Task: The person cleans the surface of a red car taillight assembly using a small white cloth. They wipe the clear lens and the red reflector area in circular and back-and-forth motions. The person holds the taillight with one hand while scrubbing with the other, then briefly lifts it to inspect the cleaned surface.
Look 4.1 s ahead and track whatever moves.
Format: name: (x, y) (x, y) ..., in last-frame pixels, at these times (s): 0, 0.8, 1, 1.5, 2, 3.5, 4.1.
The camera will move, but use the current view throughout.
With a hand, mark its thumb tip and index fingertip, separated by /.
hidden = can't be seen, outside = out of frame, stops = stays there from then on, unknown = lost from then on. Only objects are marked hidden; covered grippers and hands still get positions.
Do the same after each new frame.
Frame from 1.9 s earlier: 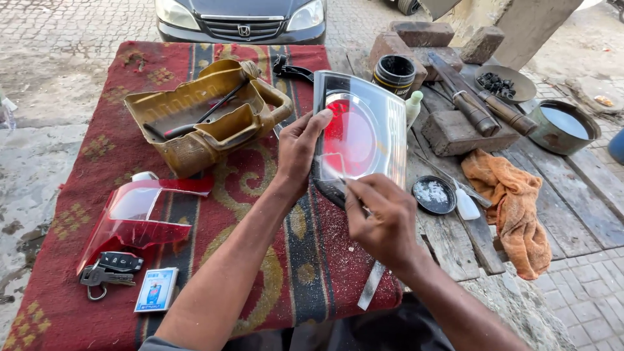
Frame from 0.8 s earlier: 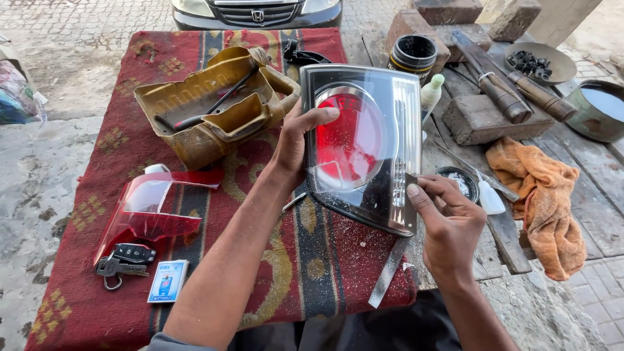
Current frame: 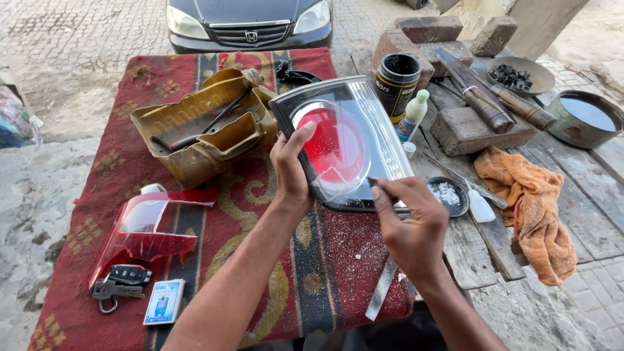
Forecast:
small flat metal scraper blade: (386, 194) (376, 195) (371, 200) (378, 201) (355, 204) (362, 192) (368, 201)
right hand: (379, 189)/(375, 182) (368, 189)/(364, 184) (358, 193)/(354, 190) (367, 191)/(361, 186) (345, 195)/(338, 190) (353, 186)/(344, 182) (362, 198)/(354, 195)

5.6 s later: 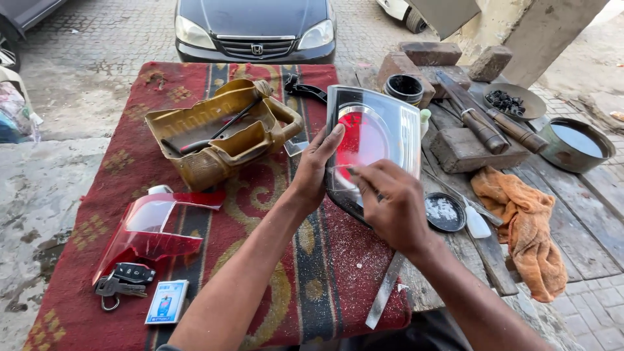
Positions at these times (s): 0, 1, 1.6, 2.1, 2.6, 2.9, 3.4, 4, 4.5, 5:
car taillight assembly: (374, 151) (380, 155) (380, 155) (384, 162) stops
small flat metal scraper blade: (367, 184) (376, 175) (373, 184) (410, 168) (405, 193) (386, 190) (382, 186) (385, 183) (381, 182) (375, 189)
left hand: (352, 125)/(355, 115) (354, 131)/(354, 116) (355, 130)/(356, 115) (357, 138)/(352, 117) (359, 143)/(353, 121) stops
right hand: (356, 176)/(349, 172) (366, 167)/(360, 167) (364, 176)/(356, 175) (403, 163)/(401, 160) (394, 186)/(394, 183) (378, 180)/(372, 175) (375, 178)/(365, 174) (375, 175)/(370, 172) (373, 177)/(365, 175) (365, 181)/(355, 180)

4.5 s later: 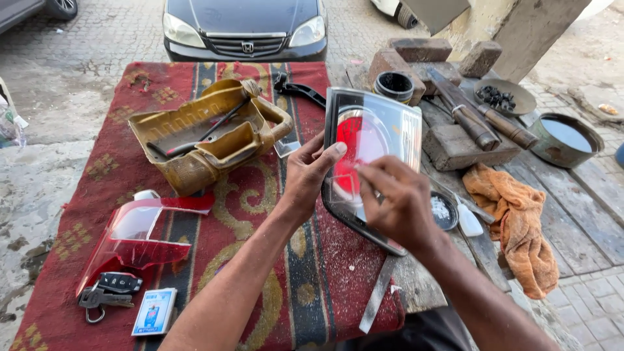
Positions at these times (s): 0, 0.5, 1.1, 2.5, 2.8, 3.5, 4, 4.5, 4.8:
small flat metal scraper blade: (371, 184) (365, 191) (371, 181) (366, 185) (367, 188) (388, 185) (375, 190) (364, 202) (358, 200)
right hand: (363, 179)/(354, 177) (354, 183)/(344, 182) (361, 174)/(353, 172) (355, 176)/(347, 176) (357, 180)/(349, 179) (380, 177)/(376, 173) (366, 183)/(361, 179) (356, 191)/(347, 185) (352, 186)/(341, 186)

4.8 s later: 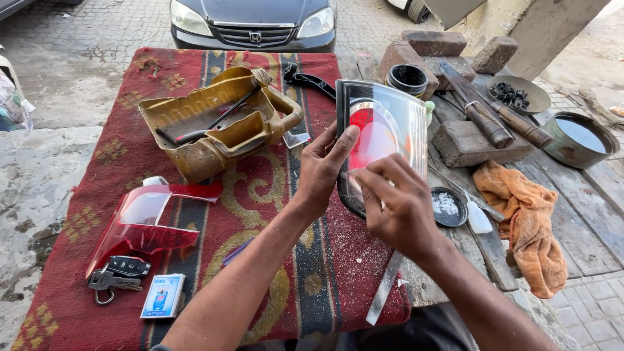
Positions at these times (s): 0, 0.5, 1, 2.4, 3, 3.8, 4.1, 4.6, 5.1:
car taillight assembly: (381, 151) (382, 150) (382, 158) (375, 156) (382, 154) (426, 136) (411, 142) (390, 125) (394, 112)
small flat metal scraper blade: (370, 192) (367, 197) (401, 163) (407, 245) stops
left hand: (356, 132)/(350, 114) (358, 126)/(356, 111) (363, 128)/(357, 110) (325, 121)/(332, 126) (409, 184)/(409, 127) (368, 147)/(360, 92) (365, 144)/(372, 98) (349, 132)/(355, 120) (371, 113)/(361, 99)
right hand: (364, 178)/(353, 177) (355, 187)/(345, 187) (395, 157)/(392, 155) (405, 169)/(398, 167) (396, 166)/(406, 158) (432, 151)/(449, 140) (424, 170)/(434, 148) (433, 130)/(401, 136) (447, 129)/(539, 27)

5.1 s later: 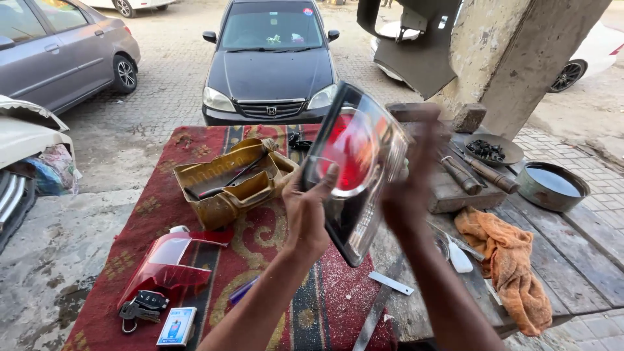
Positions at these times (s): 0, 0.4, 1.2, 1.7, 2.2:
car taillight assembly: (355, 168) (346, 173) (339, 190) (344, 170) (332, 184)
orange cloth: (508, 262) (508, 262) (444, 218) (332, 216) (348, 180)
left hand: (336, 169)/(333, 159) (326, 160)/(317, 153) (312, 177)/(312, 169) (286, 164)/(310, 170) (288, 165)/(314, 168)
right hand: (401, 178)/(435, 111) (401, 168)/(409, 143) (449, 202)/(436, 175) (291, 208)/(293, 181) (342, 145)/(358, 117)

